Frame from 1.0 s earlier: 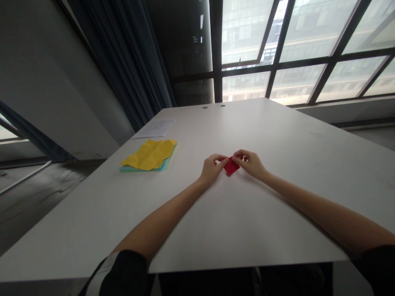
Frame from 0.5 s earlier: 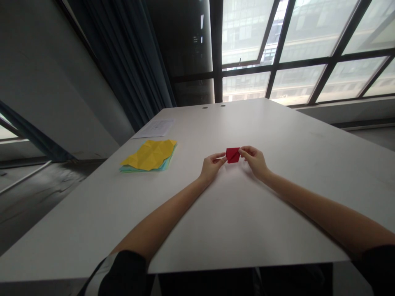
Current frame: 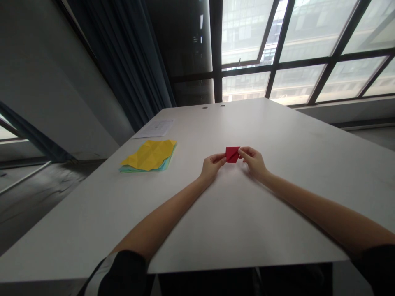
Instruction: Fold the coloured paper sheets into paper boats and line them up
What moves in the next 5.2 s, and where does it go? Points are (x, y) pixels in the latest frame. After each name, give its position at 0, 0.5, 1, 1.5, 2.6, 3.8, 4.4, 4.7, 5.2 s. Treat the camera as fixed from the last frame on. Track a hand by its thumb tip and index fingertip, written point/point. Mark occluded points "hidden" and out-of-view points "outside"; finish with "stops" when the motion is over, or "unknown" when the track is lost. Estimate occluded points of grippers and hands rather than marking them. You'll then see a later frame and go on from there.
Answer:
red paper boat: (232, 155) (229, 155) (227, 159) (230, 162) (235, 164) (228, 158) (233, 166) (236, 166) (237, 167)
left hand: (228, 159)/(228, 155) (229, 158)/(225, 154) (228, 158)/(225, 155) (231, 162)/(229, 161) (235, 166)/(232, 168) (226, 156)/(224, 159) (231, 164)/(230, 162) (234, 170)/(232, 165) (237, 173)/(233, 168)
right hand: (239, 150)/(238, 152) (234, 156)/(234, 158) (231, 160)/(231, 161) (233, 156)/(231, 156) (237, 153)/(236, 158) (233, 158)/(233, 160) (239, 166)/(237, 165) (240, 172)/(233, 162) (241, 170)/(232, 162)

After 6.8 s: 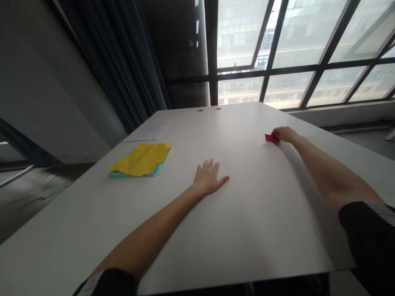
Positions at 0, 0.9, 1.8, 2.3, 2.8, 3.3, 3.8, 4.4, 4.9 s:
right hand: (277, 136)/(272, 137) (274, 130)/(271, 129) (271, 140)/(273, 140) (276, 141)/(275, 142) (275, 141)/(273, 141) (273, 138)/(271, 137) (241, 154)/(235, 145) unknown

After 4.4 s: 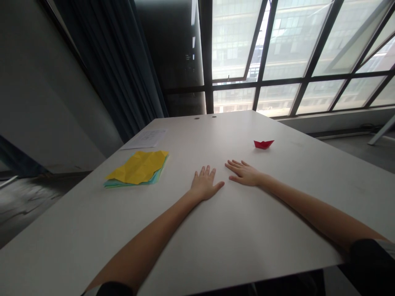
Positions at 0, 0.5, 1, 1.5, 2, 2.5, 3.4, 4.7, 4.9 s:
yellow paper sheet: (138, 167) (138, 167) (138, 167) (137, 166) (148, 149) (202, 165) (219, 171) (223, 168) (223, 168)
left hand: (224, 182)/(215, 169) (224, 183)/(215, 169) (171, 169)/(165, 162) (152, 173)/(146, 172) (149, 152)/(146, 154) (209, 178)/(209, 178) (203, 175)/(198, 165) (197, 173)/(200, 172) (197, 173)/(200, 171)

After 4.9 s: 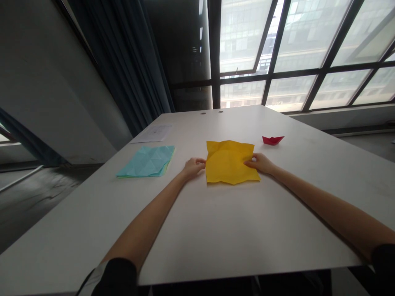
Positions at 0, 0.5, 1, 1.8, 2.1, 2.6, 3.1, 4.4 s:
yellow paper sheet: (231, 162) (230, 165) (229, 171) (229, 174) (227, 172) (226, 171) (224, 171) (231, 165)
left hand: (205, 166)/(208, 165) (208, 164)/(207, 166) (202, 165)/(208, 164) (228, 174)/(225, 168) (227, 175)/(223, 163) (222, 178)/(216, 162) (208, 156)/(213, 159) (214, 165)/(207, 157)
right hand: (244, 163)/(243, 161) (244, 161)/(242, 159) (248, 161)/(241, 162) (231, 171)/(225, 167) (232, 171)/(226, 163) (237, 184)/(227, 166) (232, 173)/(231, 175) (243, 152)/(240, 154)

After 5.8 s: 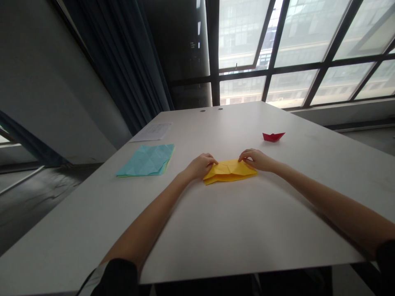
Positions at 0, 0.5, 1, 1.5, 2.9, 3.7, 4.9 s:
yellow paper sheet: (230, 171) (230, 172) (227, 171) (226, 172) (225, 171) (237, 166) (228, 166)
left hand: (212, 166)/(219, 167) (229, 174)/(229, 165) (223, 178)/(215, 161) unknown
right hand: (245, 160)/(239, 164) (235, 170)/(228, 164) (236, 179)/(230, 162) (234, 184)/(228, 174) (233, 175)/(235, 178) (245, 150)/(242, 152) (247, 165)/(242, 149)

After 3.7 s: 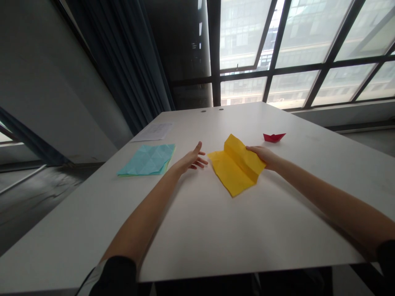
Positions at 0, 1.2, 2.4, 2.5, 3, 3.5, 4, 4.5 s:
yellow paper sheet: (237, 165) (228, 165) (229, 172) (229, 172) (229, 173) (228, 173) (226, 175) (226, 175)
left hand: (203, 143)/(207, 155) (203, 168)/(202, 162) (198, 162)/(202, 164) (202, 161)/(205, 163) (226, 172)/(223, 162) unknown
right hand: (245, 149)/(242, 151) (247, 164)/(242, 148) (255, 159)/(244, 163) (251, 159)/(243, 163) (232, 177)/(226, 165) (239, 183)/(232, 160) (243, 182)/(230, 165) (237, 165)/(234, 168)

